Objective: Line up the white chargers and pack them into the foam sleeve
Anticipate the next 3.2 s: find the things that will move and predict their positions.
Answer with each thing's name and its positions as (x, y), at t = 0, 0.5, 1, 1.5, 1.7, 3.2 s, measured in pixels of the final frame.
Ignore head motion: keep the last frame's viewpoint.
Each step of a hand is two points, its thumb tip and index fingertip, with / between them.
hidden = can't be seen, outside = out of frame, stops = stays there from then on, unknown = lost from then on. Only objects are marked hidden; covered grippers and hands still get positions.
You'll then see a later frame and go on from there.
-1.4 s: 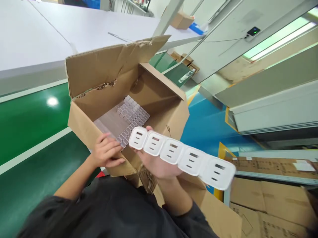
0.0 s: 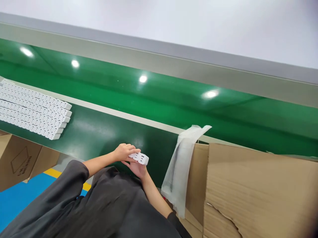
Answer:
row of white chargers: (138, 157) (132, 149) (107, 118) (106, 115) (107, 115) hidden
single white charger: hidden hidden (129, 149) (118, 120) (112, 118) hidden
left hand: (137, 163)/(139, 151) (132, 155)/(133, 144) (110, 122)/(110, 115) (108, 120)/(109, 113) (108, 119)/(109, 112) outside
right hand: (141, 161)/(132, 154) (134, 151)/(127, 145) (131, 151)/(128, 141) (116, 123)/(117, 115) (112, 122)/(112, 115) (290, 175)/(297, 174)

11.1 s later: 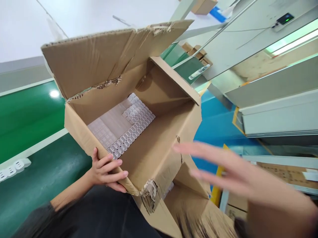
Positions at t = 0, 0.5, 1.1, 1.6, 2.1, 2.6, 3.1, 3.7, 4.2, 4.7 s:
row of white chargers: hidden hidden (127, 104) (215, 237) hidden outside (54, 204) outside outside outside
left hand: (127, 192)/(128, 175) (129, 184)/(130, 176) (125, 180)/(128, 170) (116, 172)/(121, 165) outside outside/(51, 215) (63, 200)/(59, 188) outside outside (7, 205)/outside

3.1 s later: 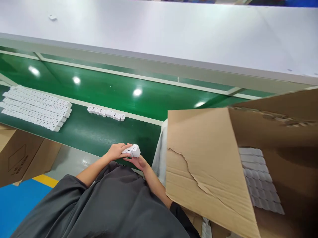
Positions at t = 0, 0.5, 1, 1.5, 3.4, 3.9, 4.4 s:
row of white chargers: (131, 151) (95, 117) (93, 116) (94, 113) stops
left hand: (129, 154)/(130, 145) (99, 120)/(99, 116) (98, 120)/(86, 113) (110, 126)/(105, 115) (229, 226)/(254, 222) (231, 218)/(247, 213) (231, 206)/(240, 212)
right hand: (133, 150)/(127, 145) (134, 153)/(133, 149) (135, 152)/(133, 149) (133, 149)/(131, 144) outside unknown

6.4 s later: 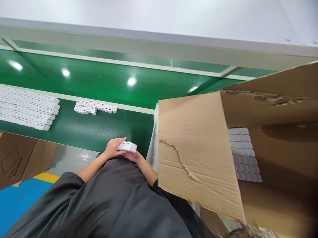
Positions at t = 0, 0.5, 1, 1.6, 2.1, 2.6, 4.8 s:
row of white chargers: (126, 147) (114, 133) (104, 115) (102, 113) stops
single white charger: hidden (129, 142) (130, 148) (123, 137) (116, 120) hidden (115, 116)
left hand: (126, 151)/(126, 138) (116, 136)/(115, 129) (108, 119)/(109, 113) (121, 138)/(122, 128) (119, 123)/(119, 118) (166, 135)/(174, 119) (219, 190)/(247, 188)
right hand: (127, 146)/(119, 142) (128, 142)/(125, 137) (130, 150)/(128, 142) (122, 142)/(124, 134) (129, 148)/(132, 136) (165, 210)/(162, 197) outside

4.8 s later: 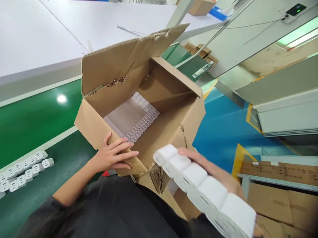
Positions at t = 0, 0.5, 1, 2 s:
row of white chargers: (201, 188) (122, 188) (84, 187) (12, 207)
left hand: (131, 165)/(136, 152) (97, 185)/(95, 171) (86, 195)/(80, 180) (19, 204)/(10, 199)

